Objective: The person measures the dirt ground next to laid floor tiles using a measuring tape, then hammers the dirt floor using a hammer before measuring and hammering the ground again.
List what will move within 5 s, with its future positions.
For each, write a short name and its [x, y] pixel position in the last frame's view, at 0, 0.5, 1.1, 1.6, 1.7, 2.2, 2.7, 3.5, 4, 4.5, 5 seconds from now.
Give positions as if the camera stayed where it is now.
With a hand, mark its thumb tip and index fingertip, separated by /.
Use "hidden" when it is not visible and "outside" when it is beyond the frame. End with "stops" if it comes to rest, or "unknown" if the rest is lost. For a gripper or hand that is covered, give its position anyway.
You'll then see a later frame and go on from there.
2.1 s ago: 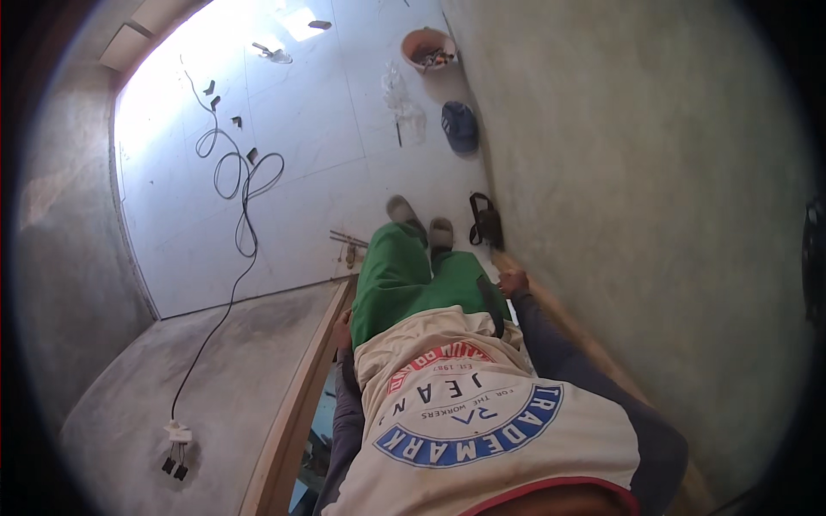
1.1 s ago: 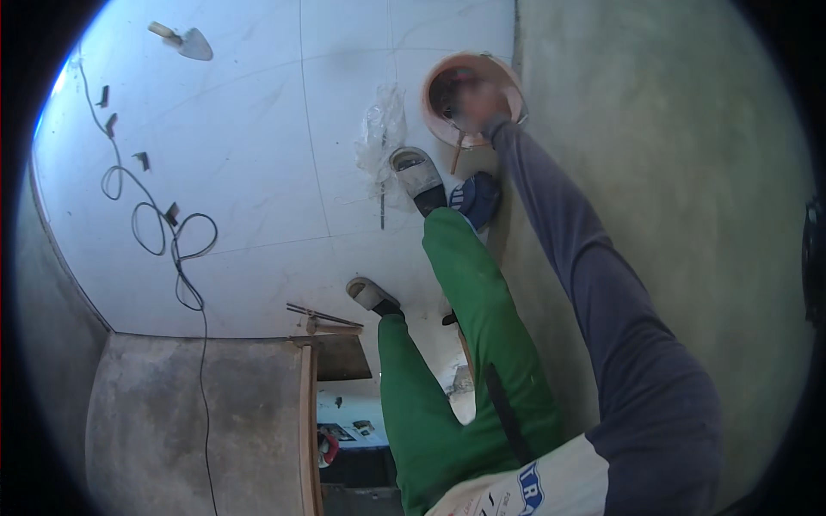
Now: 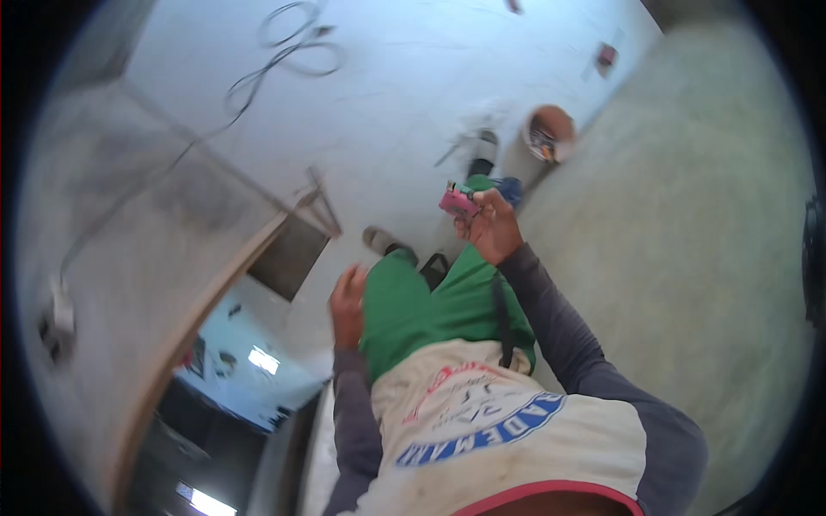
pink tape measure with yellow blade: [458, 203] [293, 380] [290, 416] [288, 426] [284, 425] [286, 419] [242, 400] [208, 364] [184, 309] [182, 253] [192, 236]
left hand: [363, 282]/[358, 267] [292, 378]/[294, 360] [297, 402]/[306, 400] [300, 414]/[302, 407] [296, 415]/[298, 409] [285, 421]/[287, 417] [242, 398]/[247, 394] [206, 365]/[210, 364] [183, 310]/[187, 312] [181, 254]/[183, 257] [192, 237]/[193, 234]
right hand: [489, 195]/[470, 196] [288, 372]/[299, 363] [236, 373]/[241, 371] [219, 394]/[224, 391] [219, 395]/[223, 392] [239, 397]/[245, 392] [227, 395]/[235, 395] [168, 298]/[174, 300] [179, 253]/[183, 251] [180, 242]/[182, 241] [178, 231]/[178, 231]

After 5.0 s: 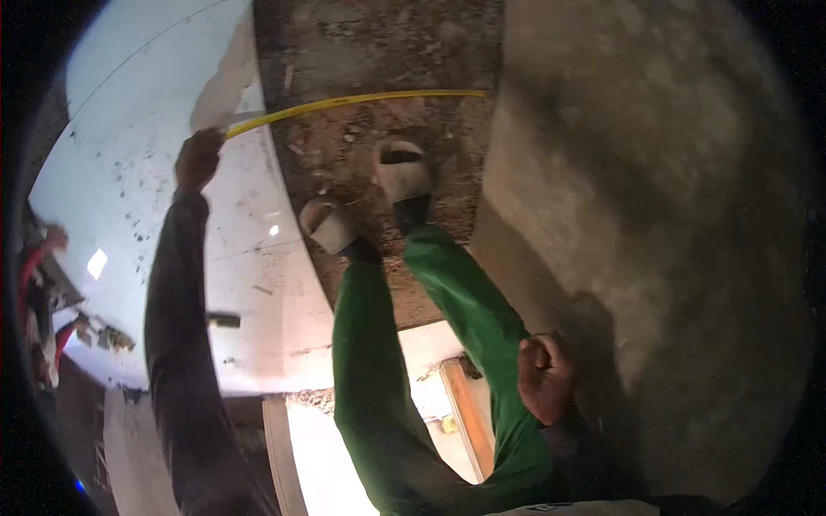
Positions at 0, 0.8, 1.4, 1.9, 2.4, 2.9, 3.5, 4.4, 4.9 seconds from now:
pink tape measure with yellow blade: [222, 137] [255, 130] [255, 133] [254, 131] [252, 128] [249, 135] [249, 134] [216, 375] [187, 418]
left hand: [221, 140]/[225, 133] [252, 134]/[248, 132] [249, 135]/[244, 135] [249, 135]/[245, 132] [242, 136]/[241, 135] [250, 135]/[239, 139] [249, 137]/[239, 137] [217, 379]/[220, 380] [189, 421]/[198, 423]
right hand: [528, 345]/[533, 349] [545, 327]/[551, 330] [544, 321]/[550, 328] [540, 328]/[545, 330] [534, 329]/[539, 335] [519, 340]/[525, 349] [520, 340]/[520, 348] [528, 381]/[528, 373] [679, 172]/[648, 175]

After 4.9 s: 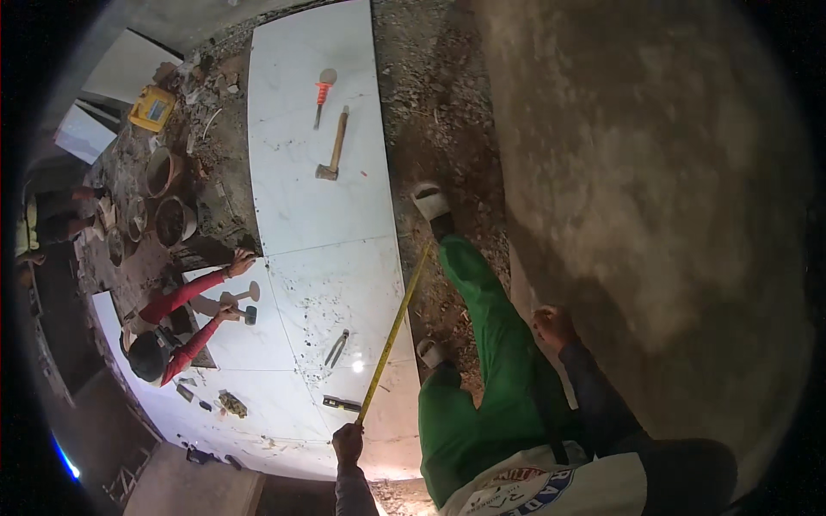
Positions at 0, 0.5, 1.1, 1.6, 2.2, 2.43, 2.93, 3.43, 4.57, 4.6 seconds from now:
pink tape measure with yellow blade: [357, 424] [319, 331] [325, 165] [347, 145] [352, 145] [354, 145] [347, 150] [345, 148] [358, 135] [357, 134]
left hand: [361, 424]/[361, 429] [317, 317]/[322, 322] [327, 151]/[321, 155] [351, 134]/[351, 132] [356, 130]/[354, 131] [358, 128]/[353, 132] [352, 134]/[346, 136] [349, 135]/[346, 134] [356, 134]/[350, 137] [356, 132]/[351, 135]
right hand: [534, 311]/[535, 313] [581, 174]/[579, 187] [578, 208]/[575, 208] [516, 204]/[516, 213] [523, 201]/[523, 212] [523, 203]/[524, 213] [511, 192]/[514, 196] [478, 147]/[483, 145] [468, 124]/[464, 128] [467, 122]/[464, 127]

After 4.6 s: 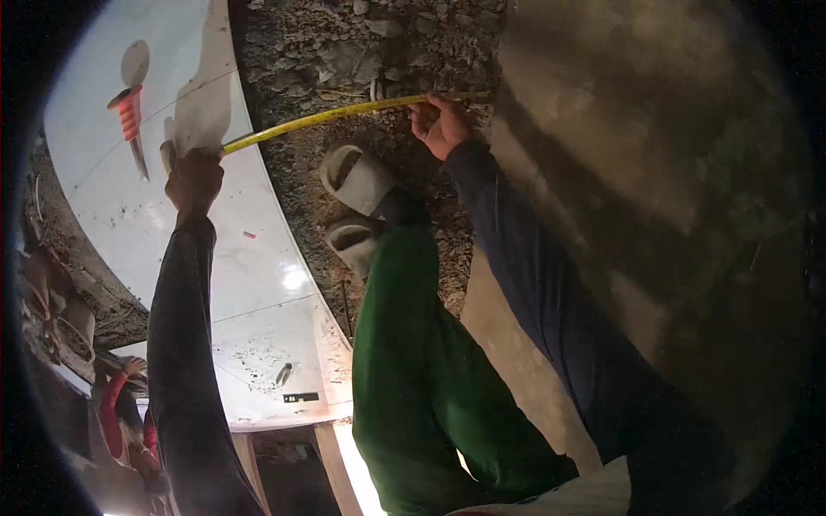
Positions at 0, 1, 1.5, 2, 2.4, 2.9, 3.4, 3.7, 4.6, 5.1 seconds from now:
pink tape measure with yellow blade: [218, 154] [230, 133] [227, 134] [227, 132] [218, 144] [279, 275] [230, 280] [208, 283] stops
hammer with wooden handle: [168, 156] [168, 156] [168, 156] [168, 156] [168, 156] [168, 156] [168, 156] [170, 217] [469, 487] [483, 427]
left hand: [215, 151]/[208, 154] [229, 135]/[218, 138] [229, 132]/[219, 135] [221, 132]/[220, 133] [209, 144]/[205, 145] [307, 270]/[306, 253] [207, 274]/[187, 280] [204, 199]/[180, 196] outside [311, 377]/[313, 372]
right hand: [441, 97]/[430, 96] [457, 85]/[448, 83] [452, 90]/[443, 86] [446, 92]/[434, 90] [428, 88]/[419, 86] [321, 214]/[320, 218] [445, 228]/[446, 230] [535, 300]/[535, 299] [481, 453]/[486, 440] [493, 421]/[504, 418]

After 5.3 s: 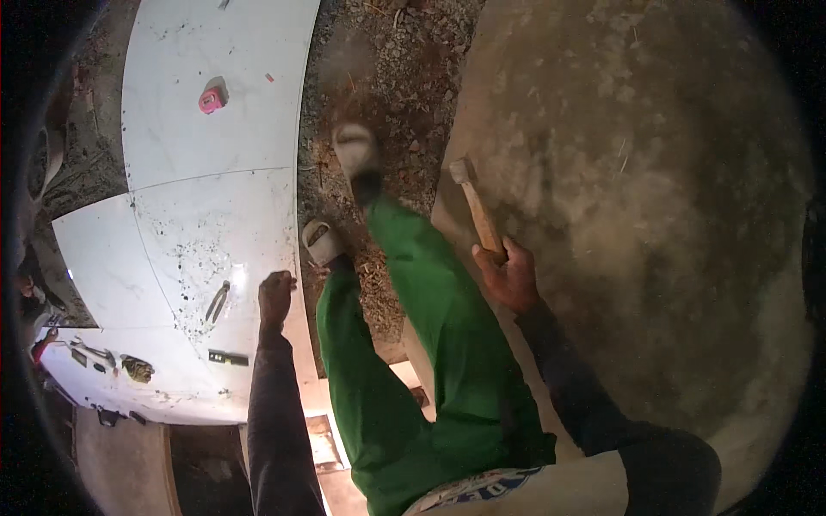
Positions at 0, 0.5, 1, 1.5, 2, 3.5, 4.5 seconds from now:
hammer with wooden handle: [480, 214] [432, 90] [434, 55] [355, 62] [379, 45] [344, 52] [447, 53]
left hand: [284, 271]/[287, 272] [203, 195]/[188, 193] [191, 160]/[171, 155] [188, 161]/[168, 159] [193, 158]/[171, 154] [191, 160]/[169, 158] [194, 155]/[172, 152]
right hand: [479, 247]/[490, 256] [430, 116]/[445, 116] [434, 80]/[448, 80] [393, 76]/[406, 75] [394, 75]/[404, 72] [382, 72]/[389, 60] [415, 69]/[422, 65]

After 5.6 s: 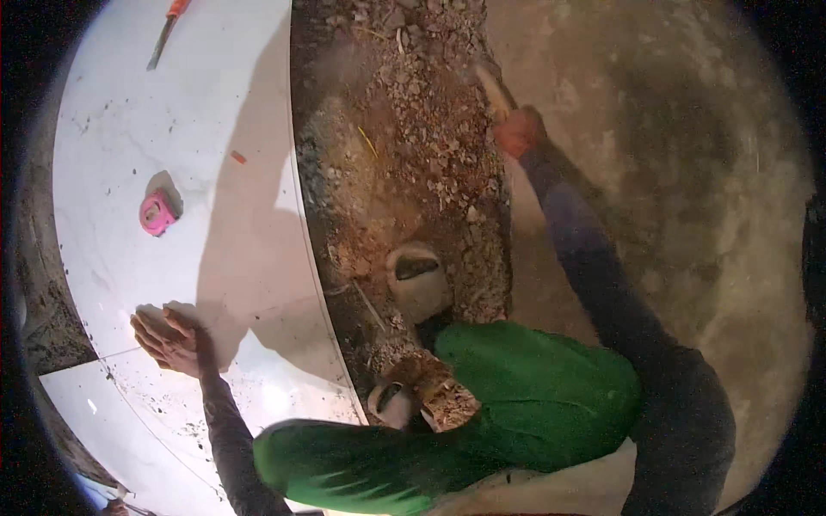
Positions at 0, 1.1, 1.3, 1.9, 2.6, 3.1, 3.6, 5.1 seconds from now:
hammer with wooden handle: [494, 90] [465, 92] [395, 99] [489, 99] [396, 125] [342, 184] [485, 150] [440, 137]
right hand: [452, 119]/[453, 107] [457, 129]/[461, 118] [423, 147]/[426, 131] [461, 135]/[467, 143] [421, 172]/[419, 167] [417, 198]/[432, 197] [453, 189]/[464, 176] [454, 174]/[464, 176]

